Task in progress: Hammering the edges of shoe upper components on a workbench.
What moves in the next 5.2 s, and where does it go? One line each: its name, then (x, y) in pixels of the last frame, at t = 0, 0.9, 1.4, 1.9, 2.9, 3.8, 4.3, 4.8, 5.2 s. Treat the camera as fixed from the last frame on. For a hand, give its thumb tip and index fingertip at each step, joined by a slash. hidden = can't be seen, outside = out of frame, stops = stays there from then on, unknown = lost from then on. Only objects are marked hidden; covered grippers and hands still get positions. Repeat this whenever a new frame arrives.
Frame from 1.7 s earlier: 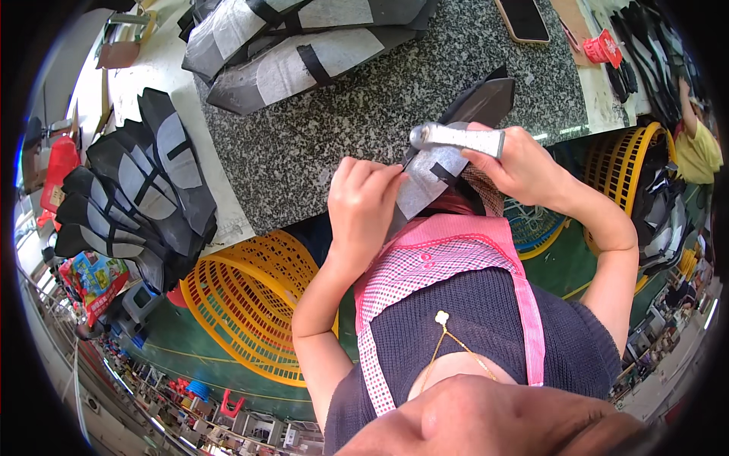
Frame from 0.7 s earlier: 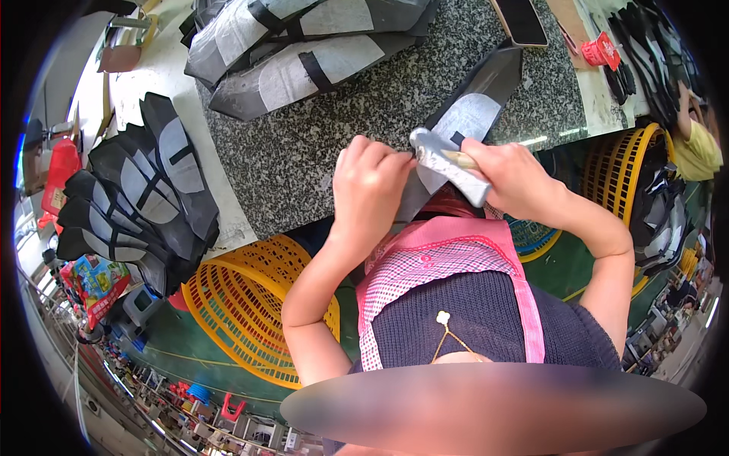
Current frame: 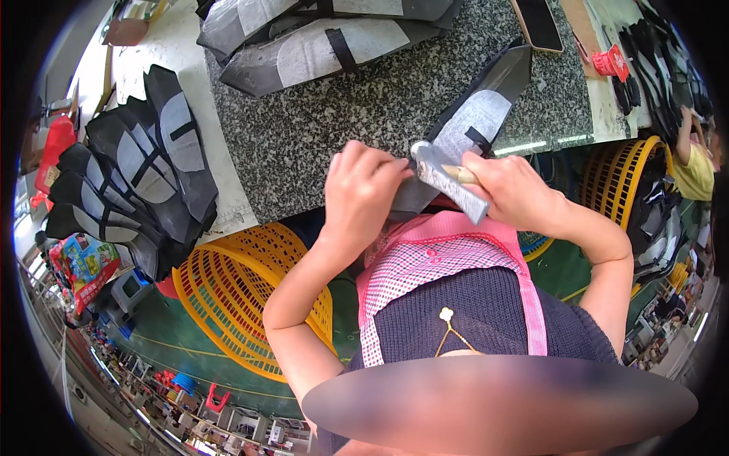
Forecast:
metal hammer with wooden handle: (449, 180) (440, 170) (432, 182) (441, 164) (479, 1) (528, 74) (511, 143) (524, 125) (515, 135)
black and grey shoe upper piece: (469, 128) (463, 129) (462, 132) (467, 123) (159, 122) stops
black and grey shoe upper piece: (256, 11) hidden hidden hidden outside (418, 163) (413, 172) (417, 177) (422, 178)
left hand: (397, 181)/(400, 163) (393, 190)/(390, 181) (397, 193)/(394, 182) (435, 202)/(419, 180) outside (449, 139)/(452, 122) (456, 126)/(458, 116) (450, 133)/(459, 123) (449, 143)/(452, 134)
right hand: (466, 184)/(474, 170) (462, 182)/(463, 167) (448, 186)/(453, 171) (444, 180)/(448, 164) (486, 18)/(469, 24) (531, 96)/(504, 86) (519, 155)/(517, 154) (522, 143)/(523, 145) (519, 145)/(520, 143)

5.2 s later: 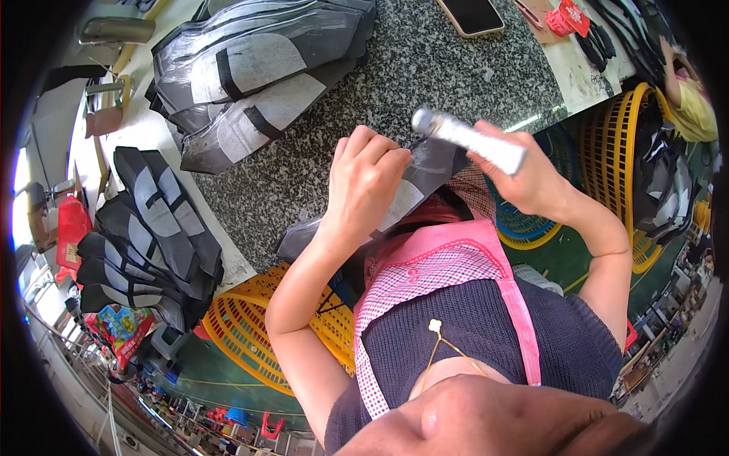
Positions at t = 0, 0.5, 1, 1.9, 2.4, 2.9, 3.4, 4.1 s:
metal hammer with wooden handle: (468, 139) (453, 148) (442, 172) (444, 152) (451, 112) (435, 158) (426, 160) (416, 178)
black and grey shoe upper piece: (396, 199) (404, 197) (400, 208) (400, 207) (417, 167) (420, 170) (417, 177) (416, 164)
left hand: (406, 164)/(405, 155) (402, 172)/(402, 157) (393, 182)/(392, 173) (383, 199)/(388, 190) (393, 167)/(391, 156) (388, 173)/(387, 160) (376, 195)/(374, 182) (378, 204)/(375, 197)
right hand: (472, 150)/(476, 145) (459, 160)/(469, 150) (457, 176)/(468, 166) (460, 167)/(468, 158) (462, 127)/(466, 121) (454, 163)/(460, 151) (440, 173)/(445, 162) (439, 178)/(439, 166)

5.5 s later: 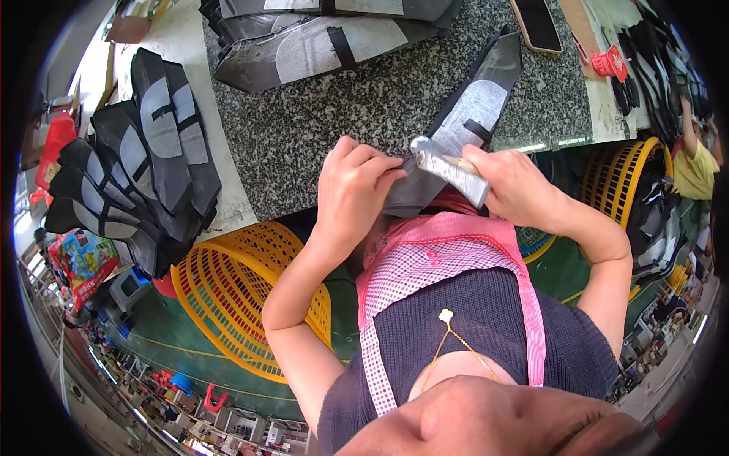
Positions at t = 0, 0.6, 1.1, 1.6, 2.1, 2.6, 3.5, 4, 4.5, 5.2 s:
metal hammer with wooden handle: (451, 170) (447, 157) (447, 161) (440, 169) (439, 157) (600, 42) outside outside outside outside
black and grey shoe upper piece: (469, 123) (471, 120) (472, 115) (472, 122) (469, 109) (189, 67) (124, 148) stops
black and grey shoe upper piece: outside outside outside outside outside outside outside (365, 16) outside (384, 199)
left hand: (398, 175)/(400, 159) (394, 171)/(401, 155) (398, 173)/(393, 167) (398, 176)/(394, 172) (436, 192)/(436, 166) (216, 178)/(194, 163) outside (350, 30)/(341, 8) (370, 9)/outside (380, 179)/(399, 144)
right hand: (470, 177)/(475, 163) (465, 168)/(473, 161) (471, 168)/(468, 156) (459, 173)/(455, 158) (447, 168)/(450, 155) (607, 72)/(575, 85) outside outside outside (505, 21)/(469, 9)

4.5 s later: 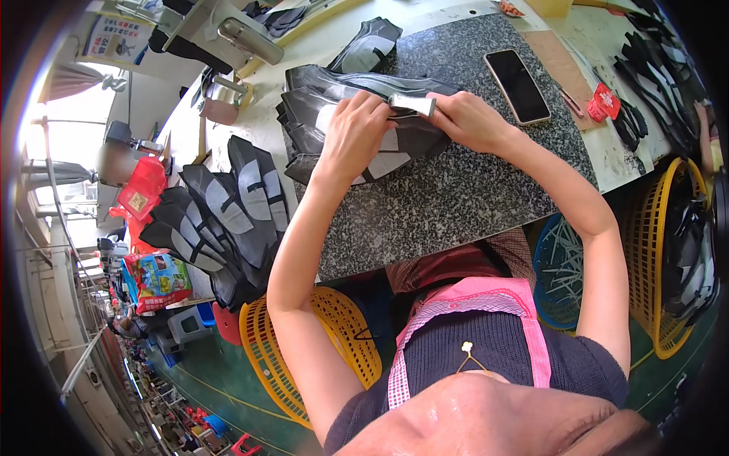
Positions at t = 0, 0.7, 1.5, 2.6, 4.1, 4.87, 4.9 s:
metal hammer with wooden handle: (412, 105) (471, 93) (513, 204) (510, 192) (509, 179) (485, 210) (486, 210)
black and grey shoe upper piece: (362, 123) (403, 265) (446, 240) (456, 238) (467, 217) (465, 225) (465, 226)
left hand: (393, 125)/(389, 115) (405, 251)/(418, 226) (464, 203)/(466, 195) (462, 219)/(466, 208) (462, 201)/(463, 196) (448, 224)/(450, 212) (445, 225)/(445, 216)
right hand: (423, 107)/(434, 107) (473, 119)/(455, 113) (519, 215)/(514, 209) (509, 204)/(511, 198) (508, 197)/(512, 193) (499, 214)/(504, 207) (497, 215)/(503, 208)

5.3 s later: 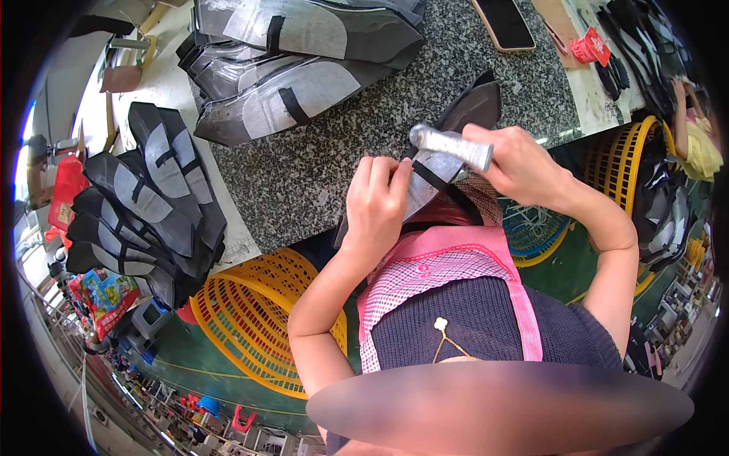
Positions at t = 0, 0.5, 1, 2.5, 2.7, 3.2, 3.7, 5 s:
metal hammer with wooden handle: (451, 146) (463, 147) (428, 183) (439, 175) (451, 166) (430, 197) (432, 175) (546, 34)
black and grey shoe upper piece: (435, 169) (430, 175) (429, 171) (451, 148) (444, 148) (441, 153) (437, 156) (134, 204)
left hand: (402, 181)/(407, 162) (398, 188)/(397, 178) (384, 195)/(381, 187) (394, 187)/(392, 180) (388, 195)/(393, 185) (382, 200)/(371, 193) (385, 205)/(383, 199) (174, 234)/(159, 223)
right hand: (469, 156)/(475, 149) (458, 170)/(464, 163) (448, 188)/(455, 176) (456, 181)/(464, 173) (455, 184)/(460, 174) (449, 201)/(450, 189) (442, 196)/(443, 182) (557, 58)/(535, 78)

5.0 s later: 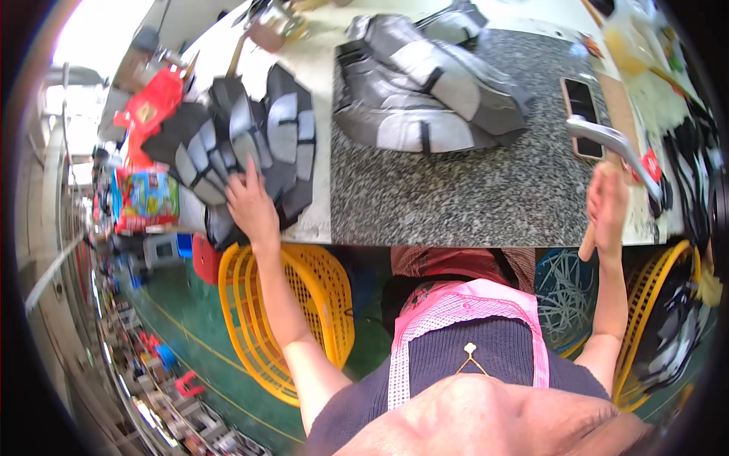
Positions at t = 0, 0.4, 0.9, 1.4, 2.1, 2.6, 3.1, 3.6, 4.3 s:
metal hammer with wooden handle: (611, 148) (527, 74) (519, 76) (548, 211) (535, 212) (551, 212) (532, 211) (524, 232) (562, 199)
black and grey shoe upper piece: (442, 78) (434, 64) (292, 47) (476, 235) (476, 241) (478, 242) (477, 244) (480, 249) (501, 231)
left hand: (259, 183)/(253, 166) (464, 96)/(473, 80) (288, 73)/(265, 59) (494, 210)/(501, 197) (493, 210)/(502, 203) (492, 217)/(497, 210) (485, 227)/(486, 220) (477, 234)/(484, 226) (498, 214)/(502, 208)
right hand: (614, 168)/(594, 182) (534, 94)/(527, 105) (523, 93)/(522, 110) (547, 224)/(542, 217) (545, 220)/(551, 224) (547, 222)/(548, 217) (536, 228)/(542, 229) (527, 244)/(532, 237) (549, 215)/(553, 213)

